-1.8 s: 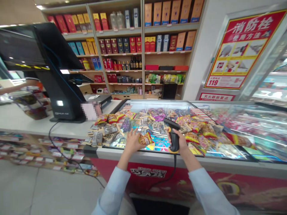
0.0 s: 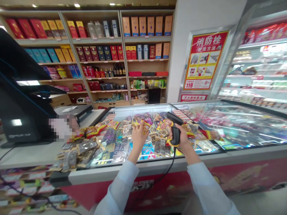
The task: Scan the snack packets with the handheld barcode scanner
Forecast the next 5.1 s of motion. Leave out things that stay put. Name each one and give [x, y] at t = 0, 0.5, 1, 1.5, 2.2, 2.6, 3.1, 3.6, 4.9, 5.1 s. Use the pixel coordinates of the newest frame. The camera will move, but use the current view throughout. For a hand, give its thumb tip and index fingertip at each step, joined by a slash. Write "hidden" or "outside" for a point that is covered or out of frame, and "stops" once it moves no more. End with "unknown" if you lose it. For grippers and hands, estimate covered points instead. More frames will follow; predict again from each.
black and yellow barcode scanner: [175, 128] [197, 133] [197, 133] [194, 128] [144, 134] [144, 137] [143, 137] [143, 137] [187, 127] [203, 132]
yellow and red snack packet: [142, 125] [165, 129] [163, 130] [159, 132] [159, 132] [159, 132] [159, 132] [159, 132] hidden hidden
small brown snack packet: hidden hidden hidden hidden [127, 129] [126, 127] [117, 122] [118, 122] [159, 122] [166, 126]
left hand: [147, 131]/[143, 120] [168, 134]/[163, 124] [164, 134]/[161, 124] [151, 123]/[147, 115] [128, 132]/[119, 126] [127, 135]/[125, 125] [119, 129]/[117, 121] [120, 128]/[117, 120] [160, 128]/[157, 119] [167, 132]/[163, 124]
right hand: [175, 125]/[171, 127] [197, 130]/[193, 130] [198, 130]/[193, 131] [195, 125]/[191, 127] [143, 130]/[142, 134] [141, 132]/[141, 136] [141, 133]/[141, 137] [141, 132]/[140, 138] [187, 124]/[183, 127] [203, 129]/[199, 130]

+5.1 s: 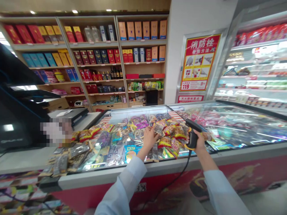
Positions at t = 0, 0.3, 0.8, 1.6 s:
black and yellow barcode scanner: [193, 133] [194, 138] [195, 138] [144, 129]
left hand: [159, 134]/[156, 126] [161, 136]/[159, 128] [155, 130]/[153, 124] [105, 126]/[103, 123]
right hand: [193, 130]/[189, 131] [195, 134]/[192, 136] [195, 135]/[192, 136] [144, 126]/[142, 128]

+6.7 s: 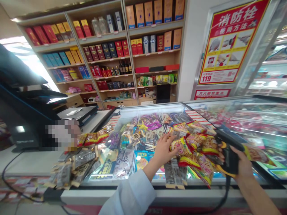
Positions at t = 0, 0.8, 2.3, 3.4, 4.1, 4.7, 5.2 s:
black and yellow barcode scanner: [230, 152] [229, 151] [125, 154] [128, 150] [128, 149] [196, 145] [223, 157]
yellow and red snack packet: [103, 135] [103, 135] [101, 135] [105, 132] [107, 127] [153, 132] [172, 139]
left hand: [179, 148]/[176, 135] [181, 149]/[177, 139] [108, 136]/[105, 133] [111, 136]/[99, 127] [111, 135]/[100, 126] [157, 142]/[145, 123] [173, 145]/[172, 133]
right hand: [228, 148]/[223, 147] [228, 148]/[223, 146] [122, 148]/[121, 152] [126, 144]/[124, 149] [127, 142]/[125, 147] [194, 139]/[191, 143] [221, 152]/[216, 151]

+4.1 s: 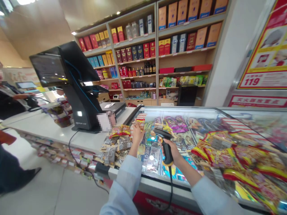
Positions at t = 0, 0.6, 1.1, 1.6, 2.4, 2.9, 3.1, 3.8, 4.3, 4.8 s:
black and yellow barcode scanner: [165, 145] [265, 158] outside outside outside [196, 139] [180, 146] stops
yellow and red snack packet: [140, 121] [193, 134] [218, 145] [218, 143] [212, 143] stops
small brown snack packet: hidden hidden hidden hidden hidden [157, 124] [157, 123] [156, 121] [152, 120] [150, 119]
left hand: [144, 129]/[136, 119] [198, 144]/[184, 123] [220, 152]/[217, 139] [222, 153]/[217, 138] [204, 137]/[204, 132] [156, 129]/[156, 124] [158, 131]/[156, 124] [156, 130]/[157, 124] [155, 128]/[156, 121] [154, 127]/[154, 121]
right hand: [164, 138]/[163, 143] [262, 151]/[256, 154] outside outside outside [194, 134]/[192, 139] [179, 138]/[178, 143] [178, 140]/[176, 144] stops

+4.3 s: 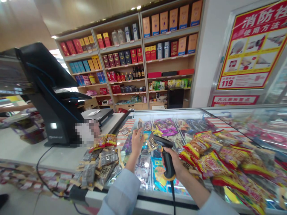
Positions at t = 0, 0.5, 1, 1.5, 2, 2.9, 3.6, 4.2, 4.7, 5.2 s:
black and yellow barcode scanner: [166, 156] [166, 155] [172, 152] [261, 164] [284, 180] outside [172, 152] [170, 154] stops
small brown snack packet: [139, 127] [137, 126] [137, 126] [196, 134] [203, 145] [206, 143] stops
small brown snack packet: [152, 144] [152, 144] [152, 144] [152, 144] [152, 144] [152, 144] [152, 144] [152, 145] [151, 144] [141, 132]
left hand: [142, 135]/[143, 128] [141, 135]/[141, 128] [141, 133]/[140, 126] [199, 148]/[198, 134] [210, 156]/[206, 144] [204, 150]/[194, 136] [144, 142]/[142, 134] [155, 150]/[155, 141] [153, 151]/[152, 140] [139, 135]/[142, 131]
right hand: [164, 147]/[162, 153] [165, 147]/[163, 155] [171, 144]/[169, 150] [259, 157]/[251, 159] [286, 177]/[271, 171] [286, 169]/[273, 166] [172, 147]/[171, 151] [168, 148]/[167, 150] stops

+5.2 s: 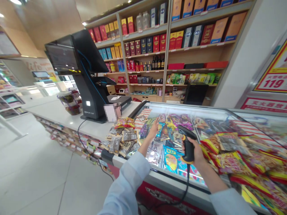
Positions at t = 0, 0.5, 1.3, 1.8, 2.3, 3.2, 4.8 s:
black and yellow barcode scanner: [188, 143] [187, 145] [184, 147] [184, 148] [209, 148] outside outside
small brown snack packet: [161, 120] [151, 119] [150, 118] [152, 119] [162, 120] [219, 139] hidden
left hand: [158, 123]/[160, 120] [148, 120]/[156, 119] [149, 120]/[154, 119] [152, 120]/[155, 118] [168, 127]/[161, 116] [246, 160]/[248, 149] [250, 161]/[247, 143]
right hand: [187, 138]/[184, 141] [185, 138]/[182, 142] [182, 140]/[180, 145] [181, 140]/[179, 146] [206, 141]/[201, 144] outside outside

